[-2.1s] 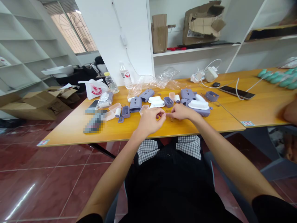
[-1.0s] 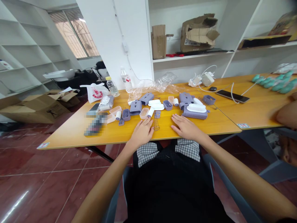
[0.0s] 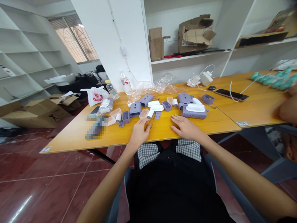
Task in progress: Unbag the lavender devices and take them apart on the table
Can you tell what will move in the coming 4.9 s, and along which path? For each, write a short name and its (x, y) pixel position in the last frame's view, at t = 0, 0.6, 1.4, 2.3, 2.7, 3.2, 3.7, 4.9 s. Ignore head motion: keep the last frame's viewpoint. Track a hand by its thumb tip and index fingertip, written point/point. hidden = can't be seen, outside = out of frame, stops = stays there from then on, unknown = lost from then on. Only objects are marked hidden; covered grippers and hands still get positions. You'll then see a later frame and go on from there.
lavender perforated device shell: (194, 113) (193, 113) (175, 122) (177, 126) (177, 126) (178, 126) (178, 125) (180, 127)
white oval brush head: (195, 108) (195, 108) (174, 116) (177, 120) (177, 120) (178, 119) (179, 119) (181, 122)
left hand: (149, 126)/(151, 121) (171, 133)/(176, 132) (170, 129)/(169, 113) (172, 134)/(171, 116) (172, 133)/(168, 120) (173, 132)/(169, 123) (173, 132)/(170, 121) (174, 135)/(172, 121)
right hand: (171, 127)/(169, 121) (198, 111)/(199, 104) (178, 124)/(176, 110) (181, 124)/(179, 113) (181, 124)/(180, 115) (182, 124)/(180, 115) (182, 124)/(180, 115) (185, 120)/(186, 122)

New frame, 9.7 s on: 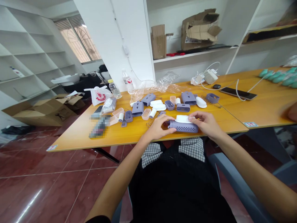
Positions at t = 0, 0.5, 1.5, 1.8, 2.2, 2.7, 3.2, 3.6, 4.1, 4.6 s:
left hand: (177, 130)/(176, 122) (175, 125)/(174, 121) (175, 126)/(175, 120) (176, 129)/(175, 122) (177, 134)/(175, 124) stops
right hand: (187, 118)/(189, 120) (196, 120)/(193, 115) (190, 123)/(191, 117) (189, 125)/(189, 119) (191, 127)/(188, 117) (193, 126)/(186, 118) (191, 126)/(185, 118) (187, 126)/(185, 117) (188, 125)/(185, 117) (190, 123)/(190, 122)

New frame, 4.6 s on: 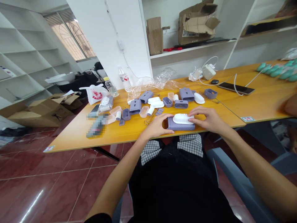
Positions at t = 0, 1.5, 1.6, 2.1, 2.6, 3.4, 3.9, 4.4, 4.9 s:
right hand: (188, 120)/(188, 119) (187, 118)/(188, 121) (187, 117)/(188, 120) (189, 113)/(187, 114) (189, 115)/(187, 109) (191, 116)/(200, 118) (191, 114)/(203, 118) (184, 122)/(183, 118) (183, 119)/(183, 121)

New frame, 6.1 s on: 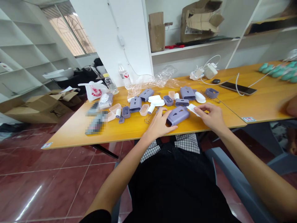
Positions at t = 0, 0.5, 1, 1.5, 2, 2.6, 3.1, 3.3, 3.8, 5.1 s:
lavender perforated device shell: (178, 116) (168, 113) (164, 108) (162, 103) stops
white oval brush head: (194, 110) (188, 113) (174, 108) (171, 103) stops
left hand: (177, 127)/(174, 112) (177, 123)/(169, 110) (164, 118)/(164, 107) (163, 114)/(162, 102) (160, 124)/(159, 114) (162, 125)/(159, 116) (162, 125)/(159, 116) (162, 125)/(159, 116) (162, 125)/(159, 116) (106, 90)/(98, 95)
right hand: (193, 108)/(195, 111) (186, 115)/(187, 115) (176, 116)/(173, 109) (171, 112)/(168, 104) (174, 114)/(173, 105) (175, 121)/(175, 112) stops

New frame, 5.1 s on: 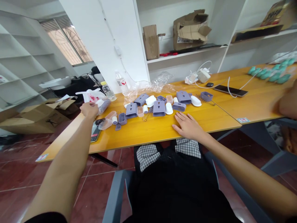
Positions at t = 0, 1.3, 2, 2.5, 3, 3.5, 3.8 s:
lavender device in clear bag: (102, 106) (162, 127) (162, 127) (161, 126) (167, 127) stops
left hand: (104, 98)/(96, 104) (154, 139)/(153, 122) (153, 138)/(154, 123) (153, 138)/(153, 122) (150, 134)/(151, 126) (143, 133)/(147, 133) (143, 131)/(146, 132)
right hand: (173, 125)/(174, 117) (175, 129)/(173, 114) (188, 114)/(192, 118) (188, 115)/(186, 113) (183, 123)/(179, 123) (185, 128)/(175, 117) (183, 125)/(179, 117)

